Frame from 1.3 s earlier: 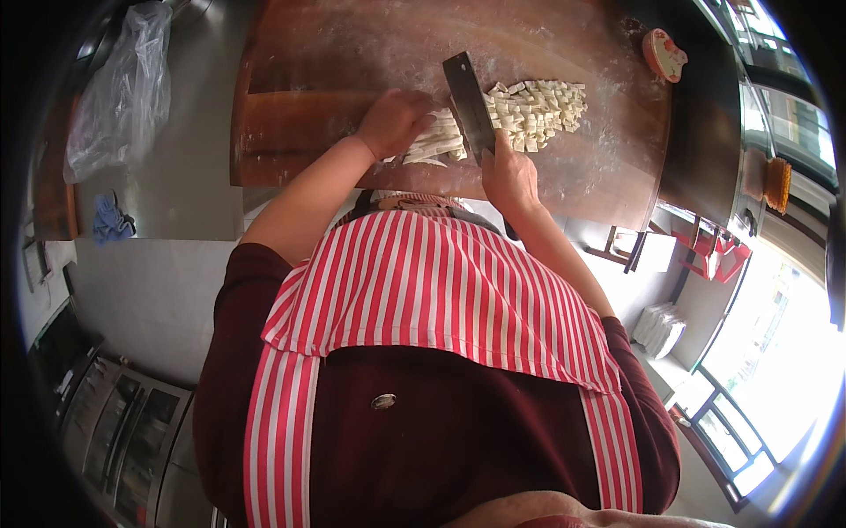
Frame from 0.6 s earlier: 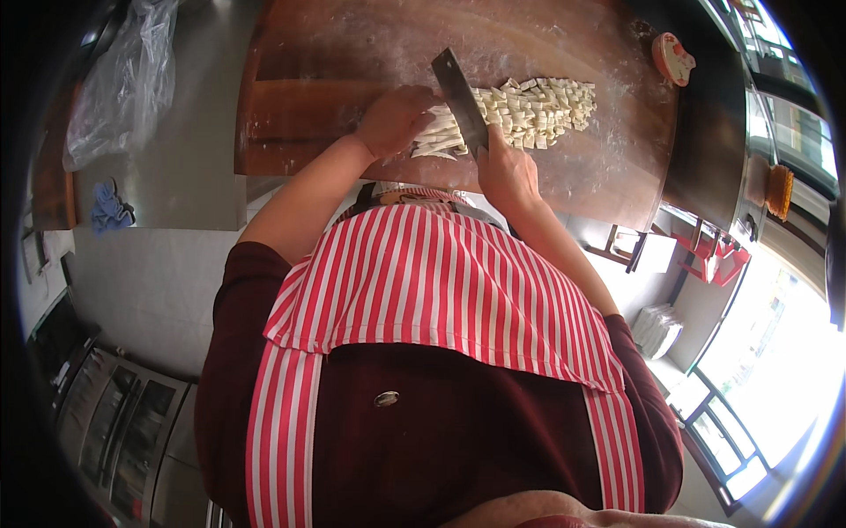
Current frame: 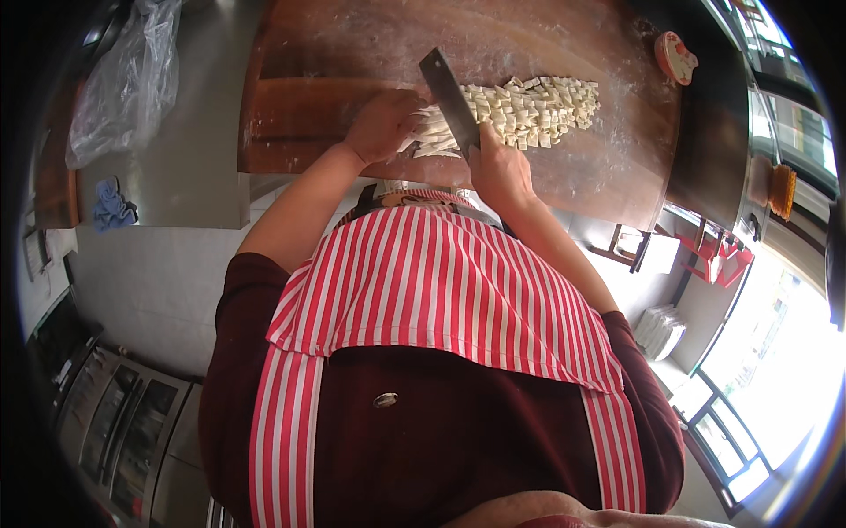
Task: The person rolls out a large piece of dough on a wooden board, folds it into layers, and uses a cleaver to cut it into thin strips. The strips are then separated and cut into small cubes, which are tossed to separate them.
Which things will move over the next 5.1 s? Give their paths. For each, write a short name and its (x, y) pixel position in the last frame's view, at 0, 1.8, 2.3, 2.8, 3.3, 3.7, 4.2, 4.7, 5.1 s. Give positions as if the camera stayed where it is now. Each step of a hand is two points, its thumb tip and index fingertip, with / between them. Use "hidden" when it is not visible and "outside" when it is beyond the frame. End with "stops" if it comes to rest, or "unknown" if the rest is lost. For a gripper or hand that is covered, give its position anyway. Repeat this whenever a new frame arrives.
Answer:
metal cleaver: (451, 103) (390, 123) (386, 138) (475, 98) (643, 145) stops
pile of cut dough pieces: (513, 114) (502, 115) (502, 115) (502, 115) (502, 115) (501, 106) (548, 108) (519, 86) (535, 103)
left hand: (419, 119)/(425, 107) (384, 144)/(391, 137) (371, 160)/(373, 148) (381, 151)/(381, 143) (367, 146)/(350, 127) (472, 114)/(448, 92) (531, 61)/(534, 54) (502, 131)/(513, 87) (523, 91)/(530, 66)
right hand: (470, 150)/(480, 139) (428, 160)/(431, 146) (432, 176)/(432, 159) (491, 141)/(496, 123) (622, 176)/(631, 152) (521, 138)/(536, 84) (573, 85)/(574, 43) (511, 133)/(535, 90) (564, 94)/(562, 57)

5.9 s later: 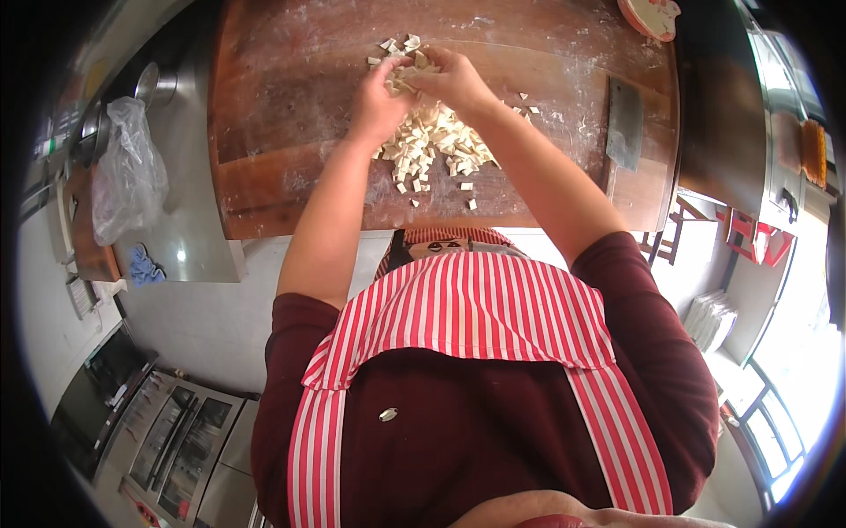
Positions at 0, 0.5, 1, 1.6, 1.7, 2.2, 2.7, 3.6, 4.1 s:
pile of cut dough pieces: (430, 129) (430, 121) (427, 113) (414, 116) (414, 116) (414, 116) (414, 116) (414, 116) (421, 104)
left hand: (422, 90)/(414, 65) (386, 100)/(381, 84) (434, 164)/(410, 122) (361, 130)/(351, 101) (352, 148)/(337, 122) (338, 171)/(317, 142) (337, 173)/(317, 144) (355, 132)/(329, 100) (417, 54)/(402, 23)
right hand: (407, 76)/(411, 58) (485, 70)/(470, 37) (499, 156)/(499, 108) (453, 128)/(461, 100) (441, 162)/(443, 135) (442, 234)/(435, 226) (455, 217)/(452, 210) (481, 248)/(476, 236) (480, 111)/(508, 64)

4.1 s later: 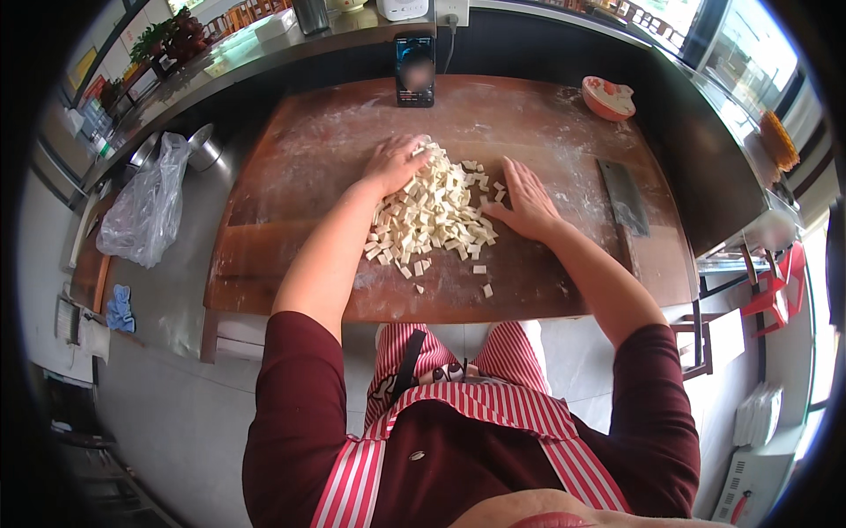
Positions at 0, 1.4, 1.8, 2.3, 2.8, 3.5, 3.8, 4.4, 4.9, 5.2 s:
pile of cut dough pieces: (431, 209) (449, 226) stops
small rolled dough piece: hidden hidden hidden hidden (514, 177) (516, 135) stops
small rolled dough piece: hidden hidden hidden hidden (399, 173) hidden hidden (431, 109) stops
small rolled dough piece: hidden hidden hidden hidden hidden hidden (488, 165) (516, 184) (516, 161) (526, 154)
left hand: (428, 155)/(417, 135) (427, 168)/(432, 162) (410, 171)/(411, 167) (402, 179)/(399, 172) (398, 177)/(391, 132) (406, 163)/(406, 162) (441, 167)/(442, 162) (414, 175)/(416, 132) (409, 147)/(403, 113) (411, 160)/(411, 163)
right hand: (487, 207)/(508, 159) (508, 166)/(501, 160) (482, 173)/(479, 166) (523, 184)/(521, 162) (510, 174)/(518, 129) (471, 176)/(464, 168) (496, 171)/(496, 171) (510, 181)/(516, 133) (519, 159)/(523, 124) (533, 152)/(534, 140)

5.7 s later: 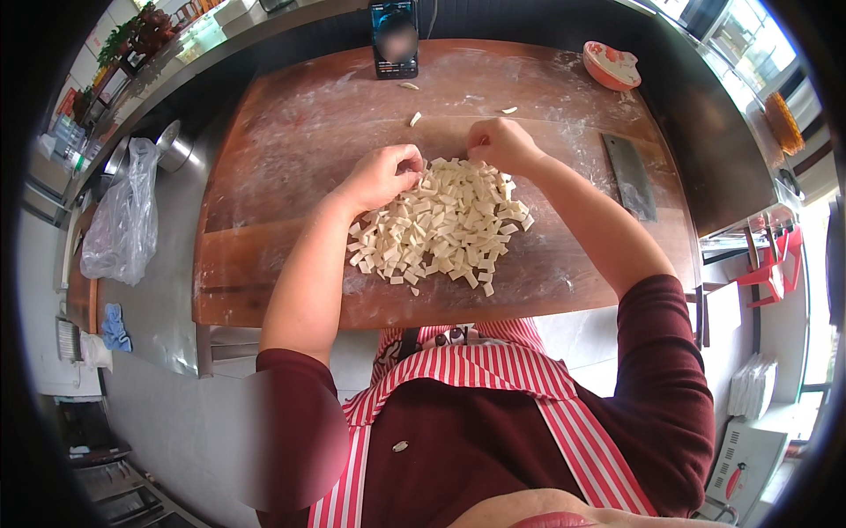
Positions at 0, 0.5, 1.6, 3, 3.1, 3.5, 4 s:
small rolled dough piece: hidden hidden (365, 147) (349, 122) stops
small rolled dough piece: hidden hidden (541, 177) (537, 152) stops
small rolled dough piece: hidden hidden hidden hidden hidden (524, 171) (525, 137)
left hand: (418, 175)/(415, 171) (387, 158)/(391, 155) (348, 127)/(339, 108) (377, 175)/(374, 169) (381, 180)/(380, 171) (368, 175)/(371, 170) (345, 176)/(334, 161)
right hand: (475, 151)/(473, 146) (511, 164)/(520, 120) (514, 172)/(511, 165) (521, 171)/(522, 169) (524, 177)/(526, 172) (524, 166)/(532, 114) (514, 180)/(513, 172)

